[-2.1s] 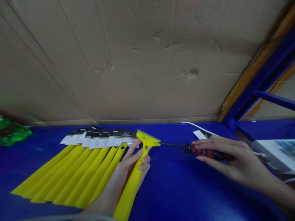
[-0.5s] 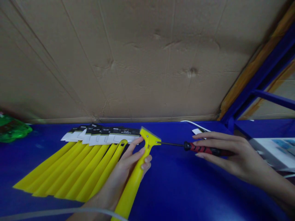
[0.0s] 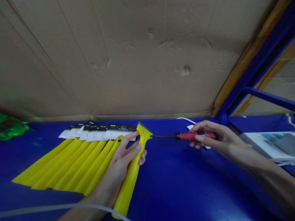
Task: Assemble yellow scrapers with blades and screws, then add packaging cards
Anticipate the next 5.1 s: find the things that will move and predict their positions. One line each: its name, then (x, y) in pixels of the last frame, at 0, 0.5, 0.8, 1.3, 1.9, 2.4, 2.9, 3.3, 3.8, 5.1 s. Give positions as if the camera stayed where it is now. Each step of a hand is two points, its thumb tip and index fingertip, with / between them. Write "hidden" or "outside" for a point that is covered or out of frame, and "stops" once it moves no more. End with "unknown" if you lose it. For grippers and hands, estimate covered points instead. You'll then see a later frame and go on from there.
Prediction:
right hand: (195, 134)/(192, 132) (191, 133)/(189, 130) (190, 134)/(187, 129) (193, 134)/(188, 128) (193, 127)/(189, 132) (196, 124)/(190, 130) (195, 126)/(190, 129) (197, 126)/(191, 128) (192, 133)/(188, 129) (192, 138)/(189, 132)

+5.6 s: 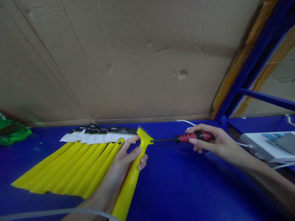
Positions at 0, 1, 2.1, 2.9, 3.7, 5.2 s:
left hand: (144, 146)/(139, 137) (149, 151)/(144, 139) (146, 149)/(143, 137) (148, 150)/(142, 136) (148, 150)/(143, 137) (146, 148)/(142, 135)
right hand: (188, 138)/(187, 134) (193, 133)/(195, 130) (197, 133)/(196, 130) (198, 128)/(195, 129) (197, 132)/(195, 129) (196, 127)/(192, 133)

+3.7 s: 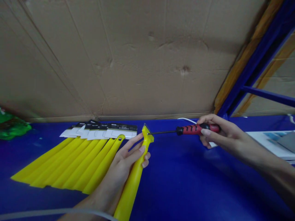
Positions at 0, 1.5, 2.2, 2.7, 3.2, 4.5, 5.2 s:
right hand: (199, 129)/(197, 126) (198, 124)/(193, 130) (201, 134)/(194, 128) (197, 127)/(191, 127) (197, 132)/(192, 126) (199, 121)/(195, 130) (197, 131)/(193, 127)

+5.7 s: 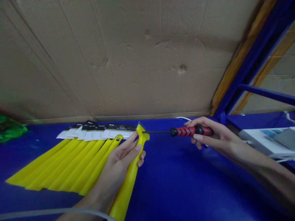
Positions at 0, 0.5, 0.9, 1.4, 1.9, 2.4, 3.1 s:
yellow scraper: (131, 172) (133, 173) (133, 173) (132, 171) (134, 173) (129, 172) (141, 145)
red and black screwdriver: (181, 132) (181, 133) (182, 133) (181, 132) (184, 134) (186, 131) (182, 148)
left hand: (146, 144)/(140, 131) (147, 146)/(140, 132) (148, 145)/(142, 132) (147, 141)/(140, 128) (147, 145)/(142, 133) (145, 141)/(137, 132) (158, 121)/(151, 112)
right hand: (192, 132)/(188, 127) (190, 129)/(187, 128) (189, 126)/(187, 131) (187, 129)/(186, 130) (186, 135)/(185, 130) (190, 127)/(190, 127) (182, 155)/(177, 144)

